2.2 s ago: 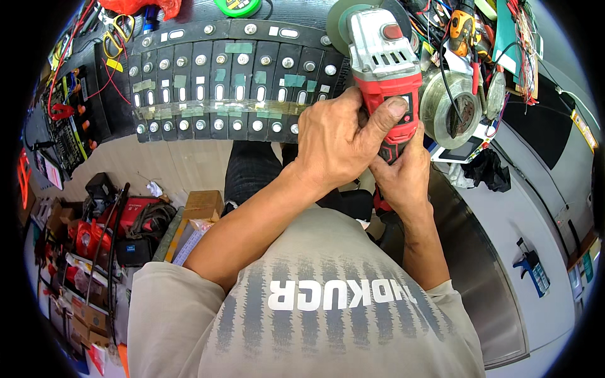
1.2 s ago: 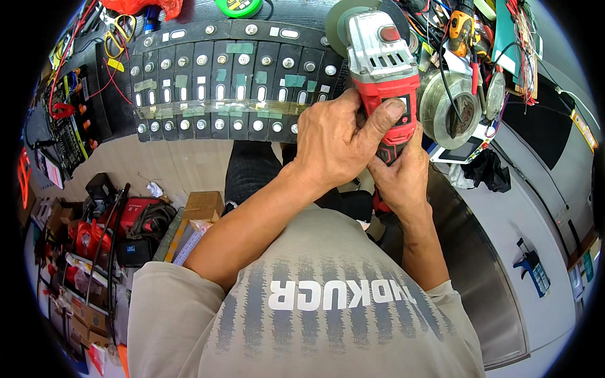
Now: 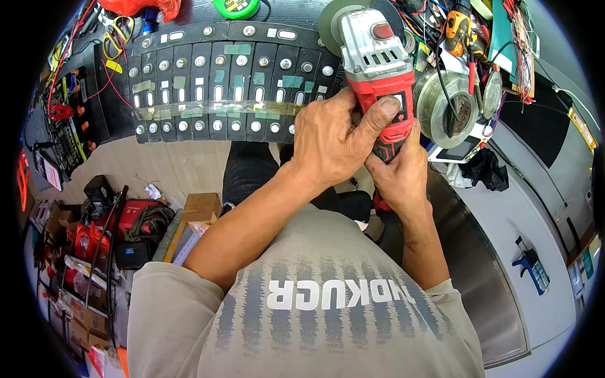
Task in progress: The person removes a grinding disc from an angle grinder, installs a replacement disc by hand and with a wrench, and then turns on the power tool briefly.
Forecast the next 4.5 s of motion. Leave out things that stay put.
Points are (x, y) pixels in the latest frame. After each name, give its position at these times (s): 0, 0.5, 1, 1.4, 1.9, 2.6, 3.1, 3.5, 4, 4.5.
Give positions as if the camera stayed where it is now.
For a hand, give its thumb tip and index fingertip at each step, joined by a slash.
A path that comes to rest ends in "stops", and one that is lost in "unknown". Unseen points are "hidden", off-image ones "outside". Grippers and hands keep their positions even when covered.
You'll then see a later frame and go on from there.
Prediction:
left hand: (400, 107)/(375, 102) (399, 106)/(375, 103) (399, 113)/(367, 113) (397, 116)/(369, 113) (395, 116)/(370, 111) (399, 113)/(370, 113) (398, 114)/(371, 114) (403, 110)/(370, 116) stops
right hand: (370, 150)/(395, 116) (370, 150)/(395, 117) (367, 154)/(392, 125) (367, 159)/(394, 129) (368, 157)/(393, 126) (372, 155)/(395, 124) (372, 158)/(394, 128) (376, 153)/(398, 123) stops

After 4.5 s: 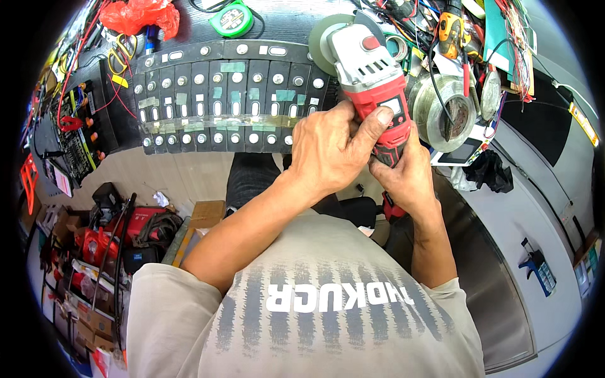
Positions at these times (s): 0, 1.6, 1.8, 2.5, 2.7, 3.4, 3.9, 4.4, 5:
red and silver cordless angle grinder: (379, 100) (375, 102) (386, 93) (392, 95) (383, 102) (387, 108) (370, 131) (366, 133) (365, 132)
left hand: (393, 115)/(363, 128) (386, 114)/(363, 122) (394, 110)/(365, 118) (399, 115)/(367, 121) (394, 121)/(362, 129) (395, 133)/(365, 125) (379, 153)/(340, 144) (370, 155)/(331, 146) (368, 154)/(331, 146)
right hand: (374, 157)/(392, 127) (374, 157)/(391, 124) (377, 153)/(395, 122) (379, 155)/(399, 126) (376, 161)/(395, 132) (376, 169)/(394, 142) (364, 186)/(384, 156) stops

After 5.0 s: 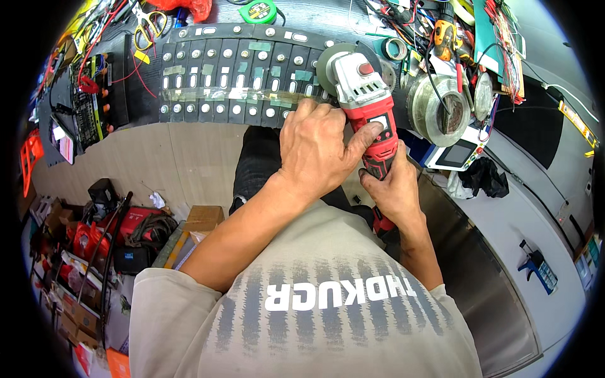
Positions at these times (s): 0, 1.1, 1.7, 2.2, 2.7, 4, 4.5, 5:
red and silver cordless angle grinder: (371, 116) (354, 125) (349, 120) stops
left hand: (375, 131)/(341, 126) (362, 134)/(313, 119) (354, 128)/(312, 116) stops
right hand: (366, 172)/(385, 146) (329, 180)/(358, 166) (322, 178)/(353, 164) (324, 177)/(356, 159) stops

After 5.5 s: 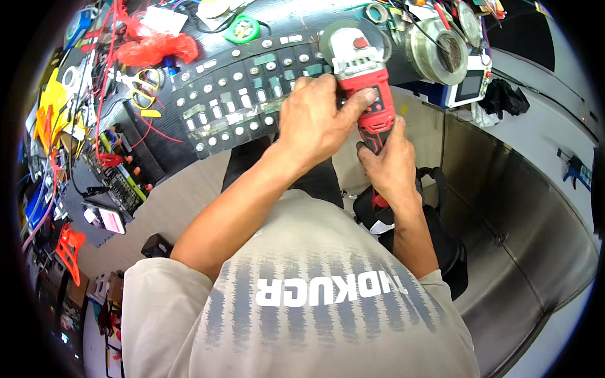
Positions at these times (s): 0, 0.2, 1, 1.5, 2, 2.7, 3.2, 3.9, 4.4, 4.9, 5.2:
red and silver cordless angle grinder: (366, 88) (397, 99) (444, 93) (450, 96) (415, 146) hidden hidden (358, 185) (353, 209) (385, 163) (373, 129)
left hand: (372, 97)/(333, 101) (389, 101)/(352, 98) (350, 71)/(319, 62) (195, 157)/(194, 150) (199, 197)/(197, 189) (108, 228)/(105, 225) (94, 214)/(94, 208) (82, 206)/(83, 196) (189, 177)/(196, 161) (356, 159)/(345, 147) (365, 123)/(342, 123)
right hand: (366, 149)/(388, 125) (384, 148)/(403, 123) (415, 126)/(428, 105) (425, 133)/(441, 106) (396, 178)/(414, 152) (354, 203)/(362, 191) (340, 204)/(348, 194) (342, 210)/(348, 204) (332, 231)/(341, 222) (354, 200)/(375, 187) (348, 174)/(374, 159)

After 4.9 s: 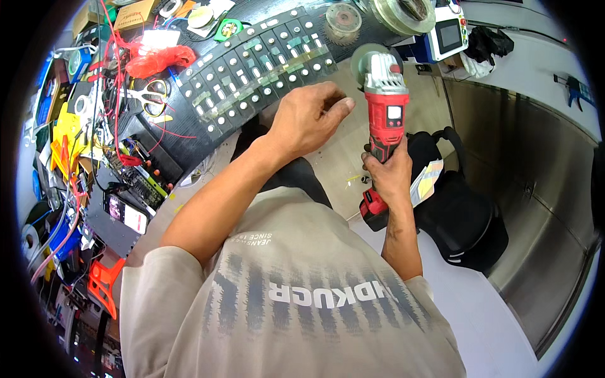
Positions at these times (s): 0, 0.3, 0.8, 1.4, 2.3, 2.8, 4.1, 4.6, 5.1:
red and silver cordless angle grinder: (386, 113) (362, 79) (352, 62) (347, 61) (346, 62) (347, 62) (344, 64) (343, 64) (350, 62)
left hand: (351, 103)/(340, 100) (348, 68)/(332, 81) (334, 54)/(319, 70) (330, 52)/(319, 71) (329, 54)/(316, 72) (330, 54)/(318, 73) (328, 55)/(317, 73) (328, 55)/(316, 73) (334, 54)/(320, 71)
right hand: (367, 154)/(384, 139) (353, 128)/(373, 110) (349, 112)/(371, 94) (348, 111)/(369, 91) (348, 112)/(369, 92) (349, 112)/(369, 92) (347, 113)/(365, 92) (347, 112)/(364, 90) (348, 115)/(367, 95)

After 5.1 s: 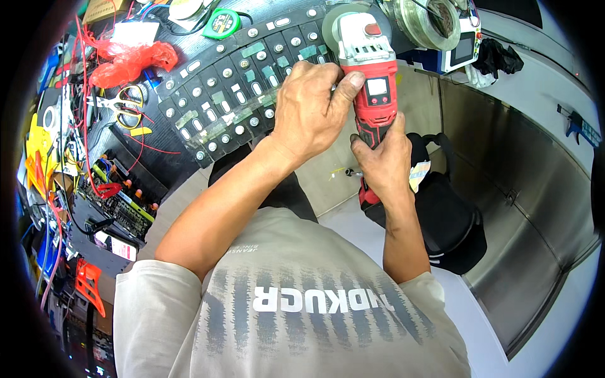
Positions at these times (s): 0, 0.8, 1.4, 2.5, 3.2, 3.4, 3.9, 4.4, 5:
right hand: (357, 140)/(381, 119) (347, 148)/(372, 132) (348, 151)/(371, 134) (346, 150)/(370, 132) stops

